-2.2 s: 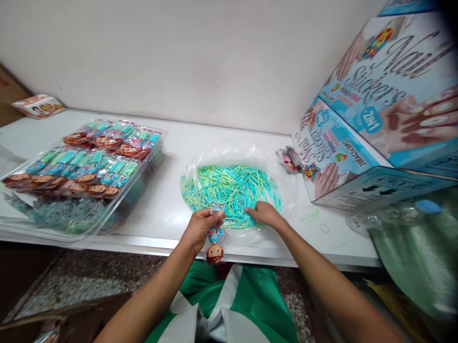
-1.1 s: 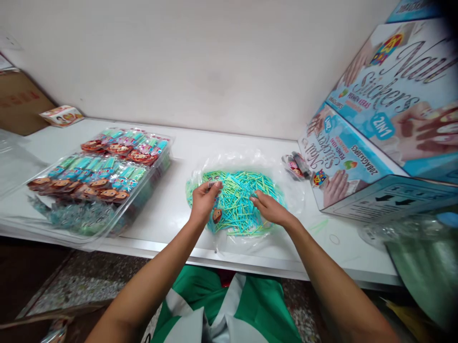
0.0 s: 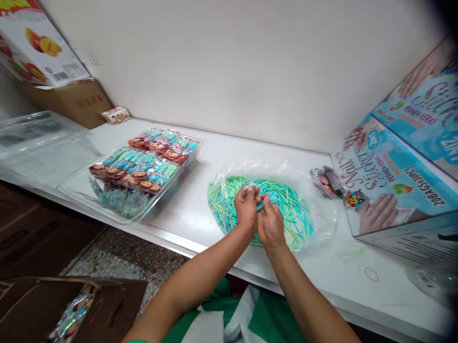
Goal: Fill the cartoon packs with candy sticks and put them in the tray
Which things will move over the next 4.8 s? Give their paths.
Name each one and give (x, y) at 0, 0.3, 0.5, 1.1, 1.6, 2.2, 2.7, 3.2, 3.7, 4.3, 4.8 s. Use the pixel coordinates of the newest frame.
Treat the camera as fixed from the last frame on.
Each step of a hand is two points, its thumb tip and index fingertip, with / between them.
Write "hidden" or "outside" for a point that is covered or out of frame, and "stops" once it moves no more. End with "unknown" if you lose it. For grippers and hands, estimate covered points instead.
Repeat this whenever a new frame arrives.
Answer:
cartoon candy pack: (250, 196) (244, 211) (242, 216) (236, 229) (241, 218) (253, 227) (246, 251) stops
bunch of blue and green candy sticks: (263, 200) (269, 204) (273, 206) (266, 219) (269, 209) (256, 221) (259, 228) (257, 230) (257, 232) (258, 235) (257, 237)
left hand: (252, 185)/(254, 189) (250, 194)/(250, 196) (249, 198)/(248, 200) (248, 215)/(243, 216) (252, 218)/(244, 222) (256, 229)/(256, 225) (269, 235)/(263, 240) (263, 228)/(262, 234) stops
right hand: (272, 194)/(263, 198) (265, 202)/(260, 211) (268, 205)/(269, 212) (263, 221)/(266, 224) (268, 216)/(271, 219) (272, 231)/(253, 212) (255, 211)/(254, 217) (261, 221)/(261, 224) stops

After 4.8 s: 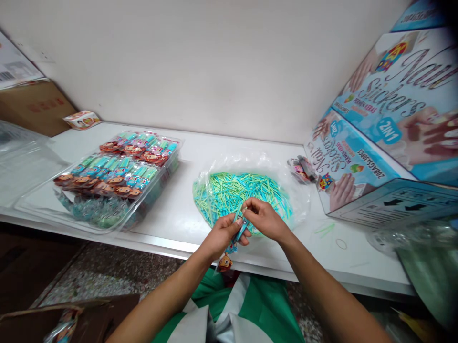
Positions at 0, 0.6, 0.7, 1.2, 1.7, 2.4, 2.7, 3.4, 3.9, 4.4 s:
cartoon candy pack: (232, 243) (232, 245) (232, 244) (229, 245) (227, 246) (226, 246) (227, 246) (227, 237) (221, 228) outside
bunch of blue and green candy sticks: (241, 227) (241, 229) (240, 231) (235, 236) (229, 238) (227, 240) (229, 241) (227, 236) (121, 217) outside
single candy stick: hidden hidden hidden hidden hidden (253, 218) (267, 194) (234, 216) hidden hidden
left hand: (245, 219)/(246, 224) (244, 221)/(247, 228) (244, 221)/(247, 227) (242, 219)/(241, 225) (237, 218)/(234, 222) (236, 220)/(231, 221) (238, 223)/(232, 222) (234, 222)/(236, 224) (233, 234)/(235, 218) outside
right hand: (245, 212)/(243, 213) (244, 210)/(243, 211) (246, 211)/(245, 213) (256, 200)/(252, 201) (249, 214)/(251, 215) (254, 217)/(255, 219) (262, 195)/(263, 194) (241, 221)/(237, 208) (236, 223)/(232, 203) (237, 211)/(234, 200)

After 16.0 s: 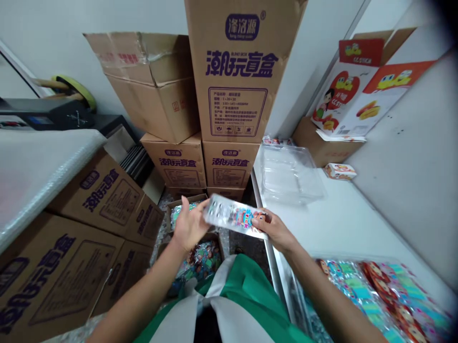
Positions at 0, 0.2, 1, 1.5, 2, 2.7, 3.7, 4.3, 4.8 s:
cartoon candy pack: (236, 216) (229, 224) (235, 282) (238, 282) (238, 286) (238, 286) (234, 286) (241, 281) (285, 267)
left hand: (198, 202)/(221, 205) (226, 232)/(227, 219) (241, 273)/(234, 260) (243, 272)/(237, 259) (243, 276)/(240, 261) (247, 286)/(238, 262) (241, 282)/(235, 263) (248, 275)/(243, 258) (291, 262)/(281, 248)
right hand: (252, 220)/(253, 216) (240, 240)/(241, 235) (251, 250)/(253, 247) (257, 250)/(252, 238) (255, 255)/(245, 241) (253, 250)/(252, 249) (249, 259)/(241, 252) (253, 255)/(250, 262) (299, 246)/(296, 254)

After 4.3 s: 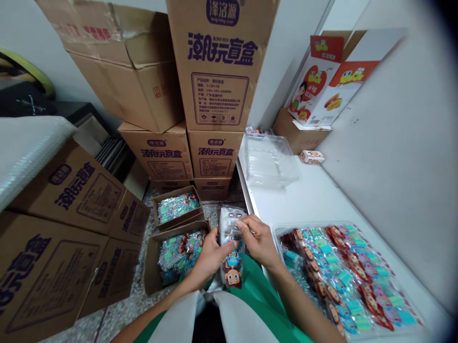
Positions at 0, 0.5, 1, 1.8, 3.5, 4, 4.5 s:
cartoon candy pack: (231, 247) (267, 233) (294, 228) (311, 200) hidden hidden hidden
cartoon candy pack: hidden hidden hidden hidden (270, 131) (269, 132) (278, 121)
left hand: (237, 241)/(232, 230) (272, 228)/(264, 220) (300, 224)/(290, 218) (317, 199)/(312, 197) unknown
right hand: (241, 224)/(238, 231) (278, 214)/(276, 221) (312, 217)/(308, 223) (331, 193)/(326, 199) unknown

